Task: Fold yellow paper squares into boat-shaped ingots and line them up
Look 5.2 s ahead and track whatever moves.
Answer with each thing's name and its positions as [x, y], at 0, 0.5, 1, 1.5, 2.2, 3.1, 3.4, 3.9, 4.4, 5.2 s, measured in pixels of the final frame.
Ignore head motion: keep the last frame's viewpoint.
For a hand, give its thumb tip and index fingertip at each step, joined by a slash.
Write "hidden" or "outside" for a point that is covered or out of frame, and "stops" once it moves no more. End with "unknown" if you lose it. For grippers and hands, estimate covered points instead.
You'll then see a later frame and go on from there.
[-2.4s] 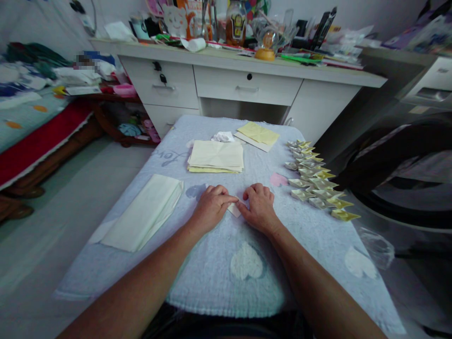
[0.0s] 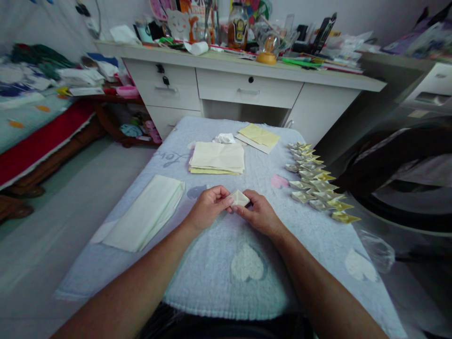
small folded pale yellow paper: [238, 199] [237, 200] [234, 201] [235, 211] [234, 208] stops
left hand: [235, 199]/[229, 202] [234, 200]/[232, 203] [227, 201]/[230, 202] [226, 213]/[231, 213] [231, 213]/[228, 215] [228, 205]/[225, 210] [227, 206]/[224, 210] [228, 207]/[224, 210] [227, 207]/[222, 211] [230, 206]/[238, 203]
right hand: [232, 206]/[237, 206] [234, 208]/[236, 209] [244, 204]/[241, 204] [245, 211]/[239, 211] [237, 211]/[237, 213] [239, 204]/[240, 208] stops

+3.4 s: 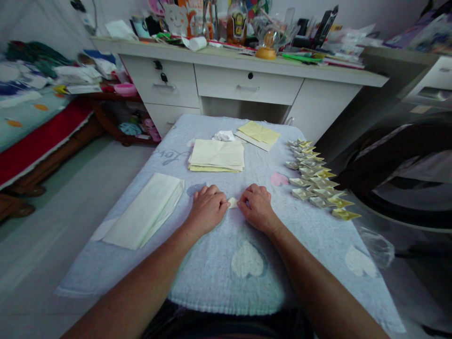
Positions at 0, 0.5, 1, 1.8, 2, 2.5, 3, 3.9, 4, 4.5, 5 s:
left hand: [227, 203]/[225, 207] [228, 205]/[224, 208] [227, 204]/[222, 208] [230, 203]/[238, 201] [229, 204]/[237, 200] [228, 204]/[237, 199] [228, 204]/[236, 199] [233, 202]/[231, 200] [232, 201]/[232, 195] [234, 203]/[232, 202] [235, 200]/[230, 204]

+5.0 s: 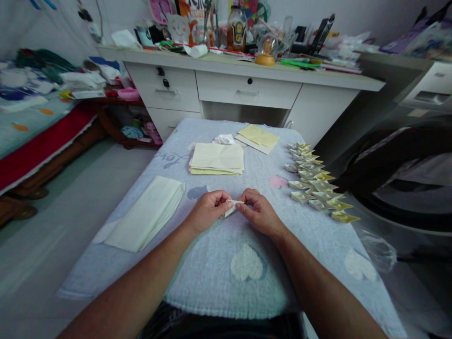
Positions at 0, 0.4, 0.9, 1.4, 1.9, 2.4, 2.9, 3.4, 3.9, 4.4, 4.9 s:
small folded pale yellow paper: [232, 207] [234, 205] [233, 200] [231, 198] [232, 206] [235, 209] [234, 210] [238, 197] [237, 201] stops
left hand: [234, 203]/[230, 207] [234, 203]/[229, 207] [232, 199]/[228, 204] [230, 195]/[227, 201] [233, 200]/[228, 206] [236, 203]/[229, 209] [236, 204]/[229, 211] [235, 208]/[235, 205] [238, 210]/[232, 205] stops
right hand: [235, 203]/[240, 210] [231, 205]/[239, 211] [228, 208]/[236, 215] [226, 209]/[237, 218] [233, 201]/[238, 208] [241, 194]/[245, 208] [236, 199]/[243, 212] [236, 200]/[241, 207] [232, 205]/[239, 209] stops

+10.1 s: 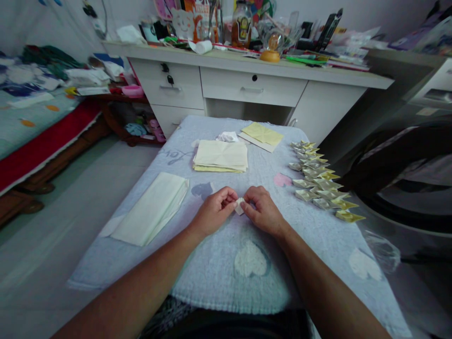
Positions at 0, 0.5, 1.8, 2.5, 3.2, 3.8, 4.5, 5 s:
left hand: [238, 203]/[238, 202] [236, 209]/[240, 209] [234, 213]/[237, 211] [235, 212]/[236, 215] [232, 210]/[234, 213] stops
right hand: [241, 204]/[245, 209] [239, 205]/[244, 205] [240, 215]/[235, 210] [239, 215]/[238, 210] [240, 213]/[238, 215] [239, 208]/[237, 210] stops

